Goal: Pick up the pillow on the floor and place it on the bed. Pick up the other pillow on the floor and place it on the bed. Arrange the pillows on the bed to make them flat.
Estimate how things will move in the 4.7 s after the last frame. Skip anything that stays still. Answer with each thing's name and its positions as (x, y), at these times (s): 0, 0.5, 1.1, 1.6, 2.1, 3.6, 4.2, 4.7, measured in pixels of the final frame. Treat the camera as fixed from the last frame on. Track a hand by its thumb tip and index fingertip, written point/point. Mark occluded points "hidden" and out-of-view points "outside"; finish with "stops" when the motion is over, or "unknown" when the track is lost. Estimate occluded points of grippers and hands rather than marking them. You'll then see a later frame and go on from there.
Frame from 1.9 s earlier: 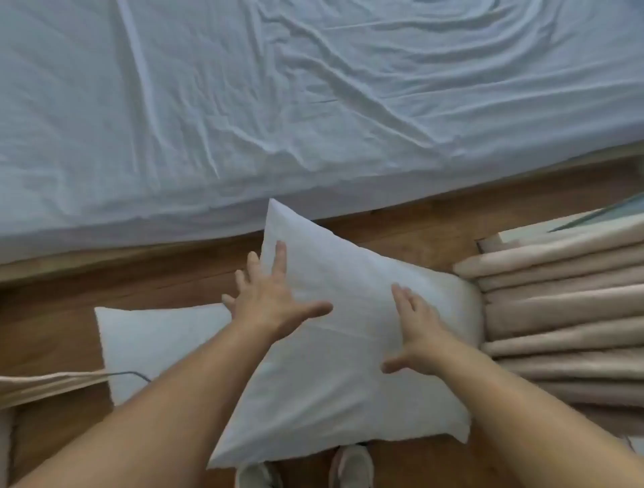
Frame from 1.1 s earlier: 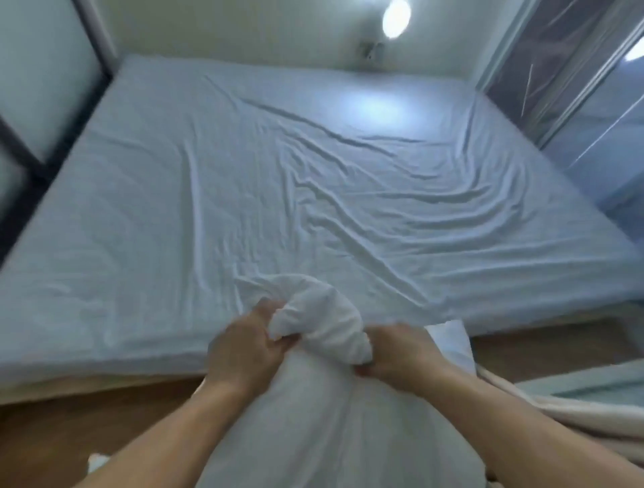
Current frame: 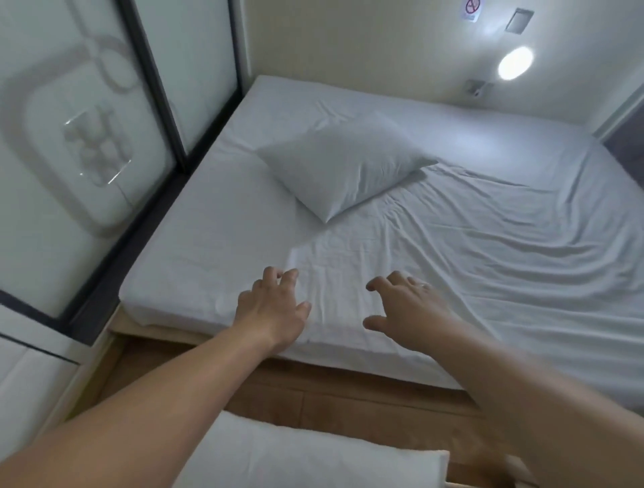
white pillow with gold lettering: (312, 461) (312, 461) outside (319, 382) (333, 51) (310, 129) (288, 99) (285, 108)
left hand: (309, 296)/(293, 266) (300, 464)/(305, 407) (275, 487)/(284, 448) (275, 336)/(287, 316) (271, 91)/(274, 68) (317, 133)/(306, 130) (287, 93)/(281, 89) (292, 107)/(275, 104)
right hand: (362, 316)/(366, 278) (342, 471)/(351, 422) outside/(331, 460) (359, 342)/(358, 320) (375, 142)/(387, 101) (325, 131)/(340, 146) (299, 89)/(308, 81) (296, 111)/(312, 108)

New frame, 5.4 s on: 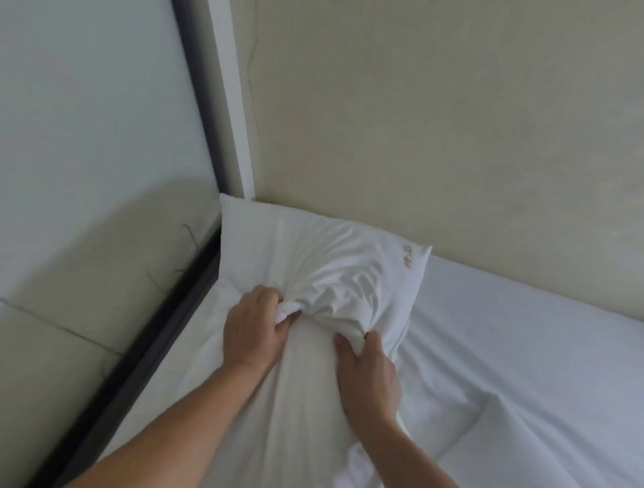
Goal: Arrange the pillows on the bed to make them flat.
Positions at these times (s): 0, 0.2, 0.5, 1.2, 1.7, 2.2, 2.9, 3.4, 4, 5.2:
white pillow with gold lettering: (503, 453) (503, 453) (503, 453) (503, 453) outside outside outside outside outside outside
white pillow with gold lettering: (312, 337) (307, 330) (303, 336) (300, 363) stops
left hand: (295, 313)/(275, 312) (295, 288)/(263, 262) (282, 346)/(245, 307) outside/(308, 447) outside outside unknown
right hand: (343, 334)/(359, 353) (349, 305)/(380, 302) (296, 355)/(342, 327) outside outside outside unknown

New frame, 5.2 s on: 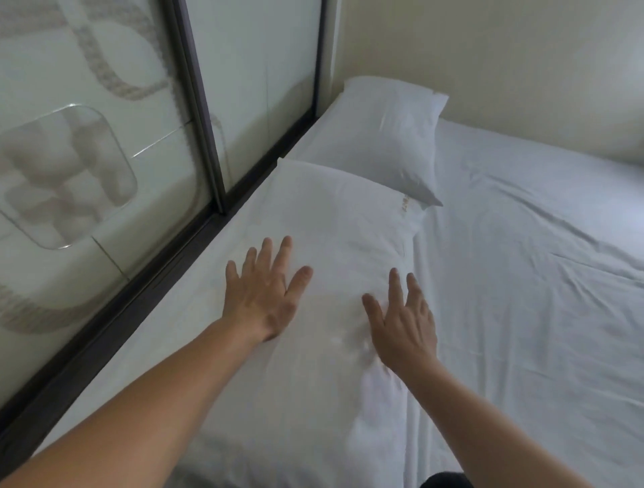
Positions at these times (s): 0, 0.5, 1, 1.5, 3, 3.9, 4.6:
left hand: (306, 268)/(286, 235) (375, 160)/(356, 145) (375, 126)/(373, 107) (391, 144)/(380, 130) (364, 116)/(353, 108) (347, 116)/(334, 115) (208, 231)/(192, 211)
right hand: (369, 295)/(397, 268) (398, 178)/(418, 161) (375, 125)/(374, 101) (390, 119)/(394, 107) (398, 123)/(406, 112) (392, 173)/(400, 162) (316, 318)/(336, 282)

